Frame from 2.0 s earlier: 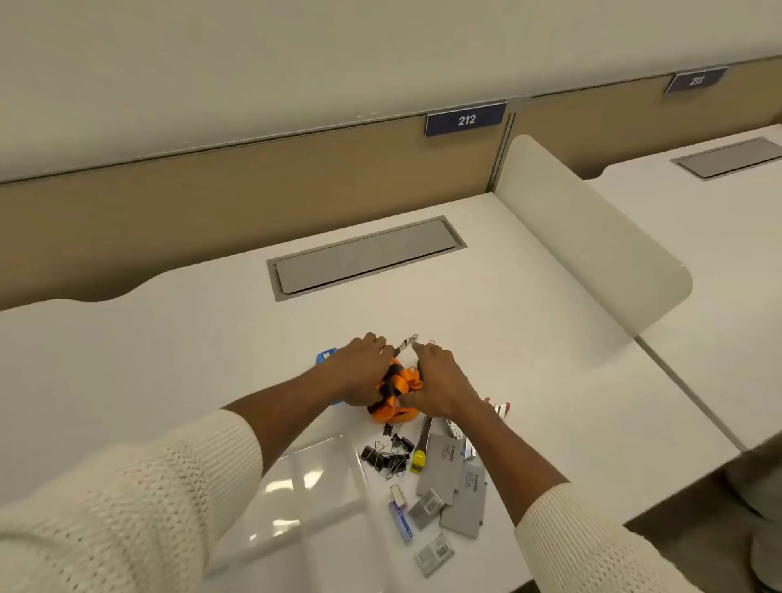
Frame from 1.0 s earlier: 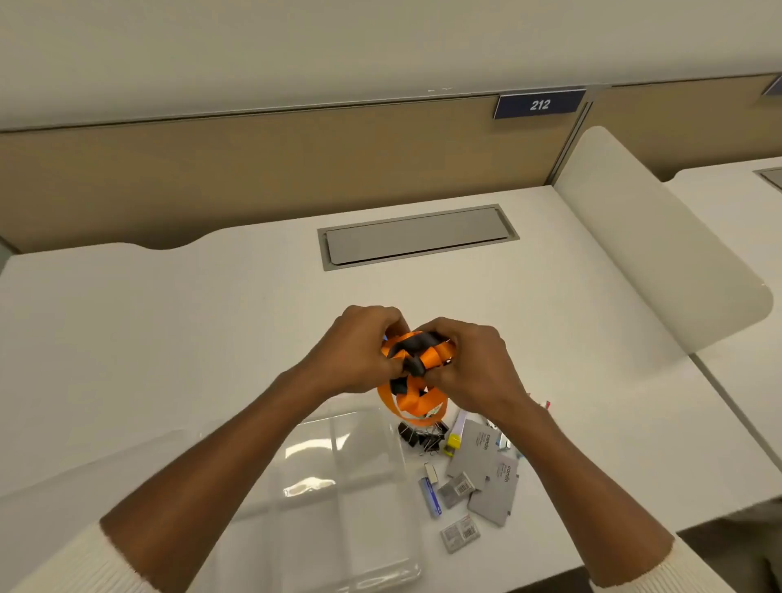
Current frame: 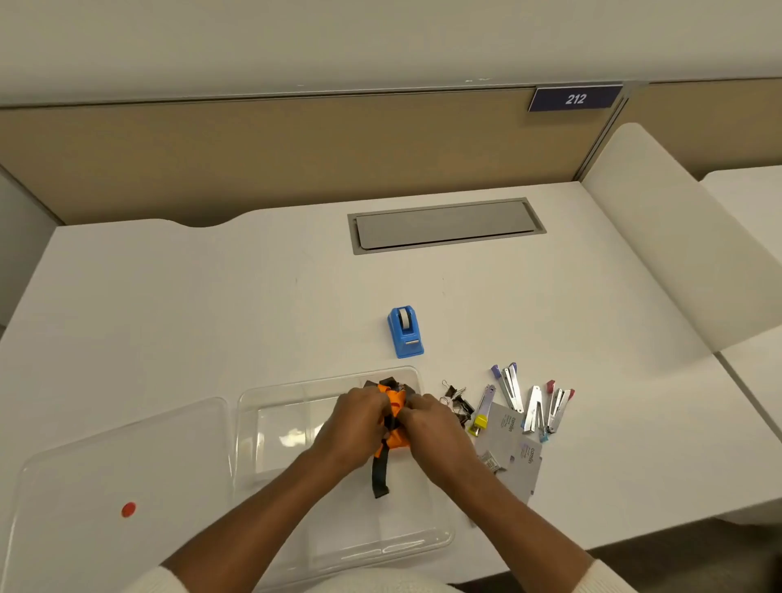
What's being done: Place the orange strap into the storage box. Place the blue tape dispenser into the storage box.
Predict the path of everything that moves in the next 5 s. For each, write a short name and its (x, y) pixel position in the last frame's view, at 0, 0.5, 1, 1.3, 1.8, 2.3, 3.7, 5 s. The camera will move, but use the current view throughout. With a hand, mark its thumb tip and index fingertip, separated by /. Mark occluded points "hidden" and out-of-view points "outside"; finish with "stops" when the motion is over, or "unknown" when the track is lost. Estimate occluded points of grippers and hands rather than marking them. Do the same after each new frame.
orange and black strap: (391, 418) (389, 409) (409, 415) (406, 416) (384, 409) (375, 407) (380, 411) (394, 409)
blue tape dispenser: (406, 331) (406, 331) (406, 331) (406, 331) (406, 331) (406, 331) (406, 331) (394, 319)
left hand: (386, 420)/(389, 417) (374, 409)/(379, 396) (395, 417)/(397, 400) (390, 411)/(394, 403) (369, 429)/(367, 420) (329, 508)/(354, 463) (327, 497)/(355, 460) (325, 500)/(297, 445)
right hand: (397, 427)/(394, 418) (388, 491)/(376, 443) (393, 469)/(383, 456) (391, 482)/(383, 459) (409, 419)/(400, 411) (398, 422)/(392, 404) (387, 409)/(386, 405) (392, 338)/(403, 303)

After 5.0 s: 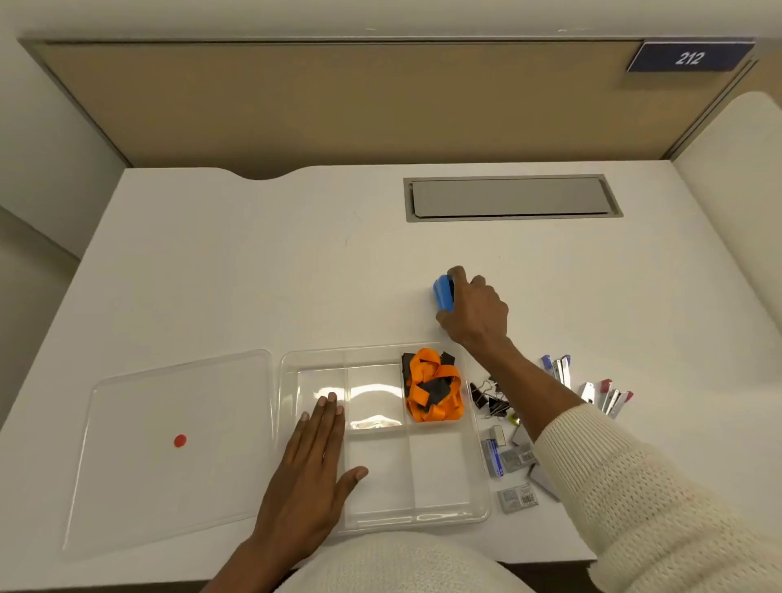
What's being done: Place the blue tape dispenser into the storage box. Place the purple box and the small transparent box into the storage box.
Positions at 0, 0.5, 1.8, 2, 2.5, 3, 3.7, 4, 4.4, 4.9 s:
blue tape dispenser: (445, 293) (368, 381) (376, 392) stops
purple and gray flat box: (520, 435) (520, 435) (578, 417) (581, 414) (617, 445) (577, 416) (393, 455) (394, 464) (436, 472) (429, 469)
gray flat box: (544, 481) (544, 481) (582, 464) (586, 460) (596, 460) (596, 447) (437, 469) (428, 473) hidden hidden
left hand: (360, 463)/(337, 407) (362, 464)/(339, 407) (566, 459)/(563, 428) (564, 459)/(562, 426) (573, 440)/(581, 449) (563, 422)/(554, 397) (385, 439)/(366, 416) (384, 447)/(372, 428) (383, 447)/(374, 403) (387, 494)/(357, 409)
right hand: (441, 314)/(456, 278) (358, 403)/(378, 354) (566, 454)/(598, 461) (563, 455)/(592, 456) (576, 451)/(579, 446) (592, 446)/(612, 438) (426, 473)/(447, 430) (416, 461)/(433, 439) (432, 471)/(459, 449) (430, 487)/(445, 442)

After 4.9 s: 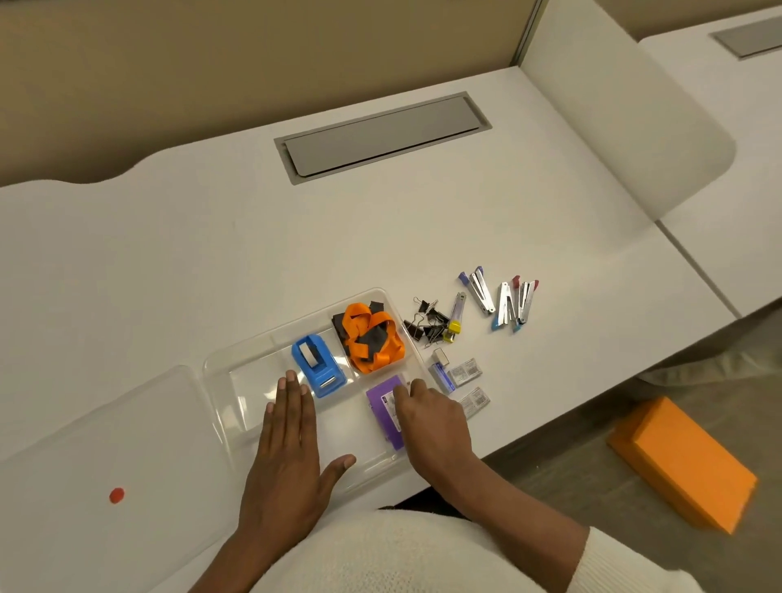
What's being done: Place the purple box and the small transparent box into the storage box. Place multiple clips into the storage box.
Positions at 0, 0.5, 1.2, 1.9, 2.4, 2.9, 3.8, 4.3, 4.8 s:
small transparent staple box: (464, 372) (464, 372) (456, 357) (449, 342) (343, 427) (347, 444) (332, 446) stops
bunch of small transparent staple boxes: (474, 401) (474, 401) (488, 390) (495, 372) (448, 382) (455, 361) (357, 434) stops
left hand: (356, 448)/(301, 385) (411, 419)/(395, 372) (450, 377)/(453, 363) (448, 350)/(458, 327) (371, 430)/(345, 409) (338, 414)/(324, 410) (319, 408)/(293, 402) (449, 300)/(435, 301) (468, 285)/(494, 266)
right hand: (395, 426)/(396, 382) (459, 405)/(460, 354) (466, 408)/(486, 369) (467, 387)/(488, 350) (433, 395)/(441, 366) (435, 376)/(448, 342) (386, 382)/(395, 381) (452, 301)/(471, 313) (504, 322)/(515, 323)

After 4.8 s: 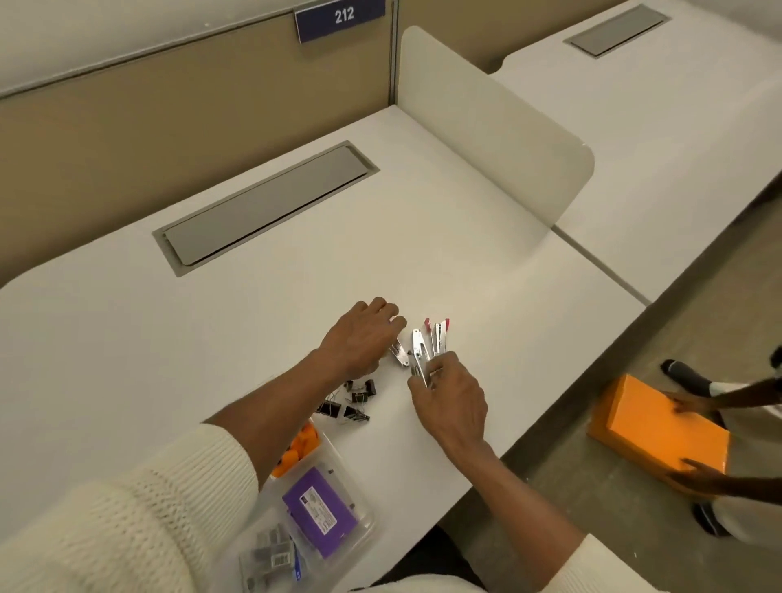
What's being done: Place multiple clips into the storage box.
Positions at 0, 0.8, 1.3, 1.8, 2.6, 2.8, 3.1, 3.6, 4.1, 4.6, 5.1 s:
silver stapler with purple tips: (398, 351) (381, 332) (255, 390) outside outside stops
bunch of silver staplers with colored tips: (428, 347) (427, 341) (417, 345) (215, 508) outside outside outside outside outside stops
bunch of black binder clips: (349, 401) (349, 401) (349, 401) (349, 401) (349, 401) (349, 401) (349, 401) (349, 401) (349, 401) (349, 398) (364, 381)
left hand: (375, 344)/(397, 318) (366, 340)/(366, 332) (260, 399)/(249, 393) outside outside outside outside outside (187, 518)/(158, 511) (326, 413)/(323, 359) (345, 406)/(347, 371)
right hand: (414, 379)/(426, 377) (408, 350)/(445, 337) (403, 356)/(426, 355) (180, 551)/(214, 506) outside outside outside/(166, 590) outside (310, 451)/(318, 429) (340, 436)/(348, 367) (359, 403)/(365, 377)

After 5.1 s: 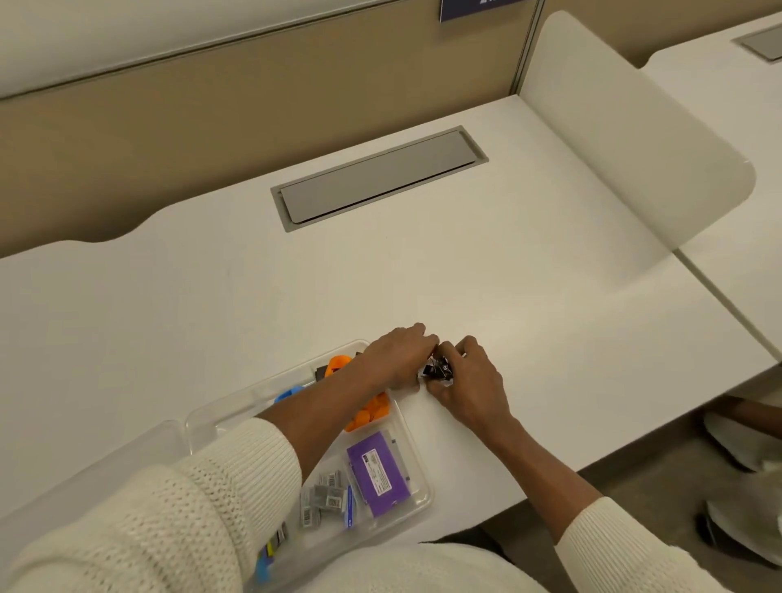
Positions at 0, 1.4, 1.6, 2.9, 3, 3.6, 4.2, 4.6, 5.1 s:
bunch of small transparent staple boxes: (332, 496) (332, 496) (332, 496) (332, 496) (332, 496) (332, 496) (332, 496) (317, 501) (313, 515)
bunch of silver staplers with colored tips: (271, 548) (271, 548) (271, 548) (271, 548) (271, 548) (271, 548) (253, 523) (270, 513) (270, 513)
bunch of black binder clips: (437, 366) (400, 354) (347, 374) (243, 448) stops
left hand: (417, 384)/(425, 351) (341, 339)/(334, 331) (260, 390)/(250, 386) (201, 513)/(192, 530) (200, 514)/(192, 532) (214, 526)/(203, 546) (210, 528)/(203, 544) (209, 528)/(203, 552) (204, 531)/(201, 555)
right hand: (432, 384)/(441, 361) (386, 371)/(385, 349) (337, 398)/(330, 374) (233, 444)/(208, 434) (243, 449)/(225, 442) (230, 481)/(232, 474) (267, 568)/(230, 554) (300, 522)/(292, 471) (297, 515)/(302, 504)

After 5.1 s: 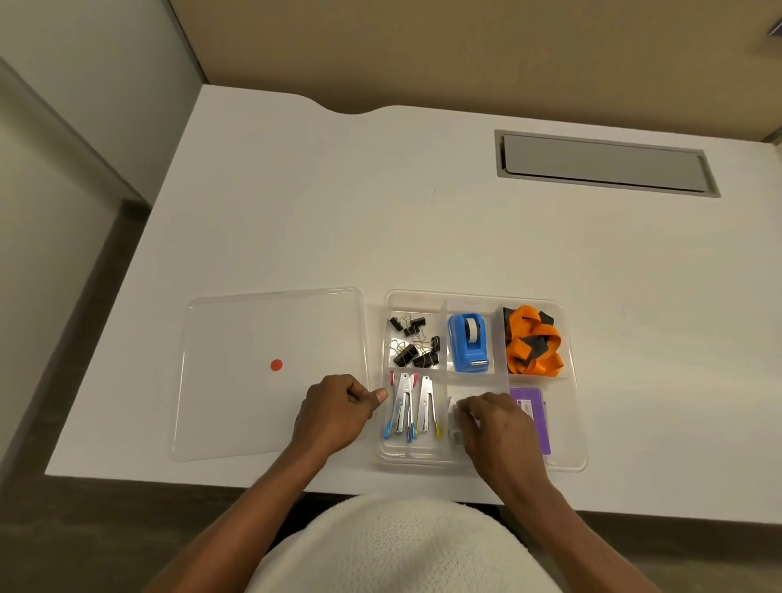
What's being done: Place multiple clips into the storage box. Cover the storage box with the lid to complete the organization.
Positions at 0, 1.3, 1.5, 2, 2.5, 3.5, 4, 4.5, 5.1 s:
bunch of small transparent staple boxes: (458, 424) (463, 426) (463, 418) (470, 413) (477, 408) stops
clear plastic lid with red dot: (276, 364) (276, 364) (276, 364) (276, 364) (276, 365) (346, 333) (480, 373) (473, 374) (473, 374)
left hand: (385, 387)/(373, 404) (384, 387)/(366, 402) (385, 388)/(365, 402) (372, 382)/(349, 401) (237, 366)/(197, 369) (287, 324)/(239, 326) (430, 379)/(391, 358) (413, 367)/(378, 366) (409, 365)/(372, 342)
right hand: (458, 416)/(461, 410) (467, 429)/(472, 394) (442, 429)/(451, 401) (458, 392)/(470, 385) (310, 398)/(334, 358) (392, 329)/(422, 292) (548, 376)/(574, 349) (520, 391)/(552, 355) (518, 392)/(558, 348)

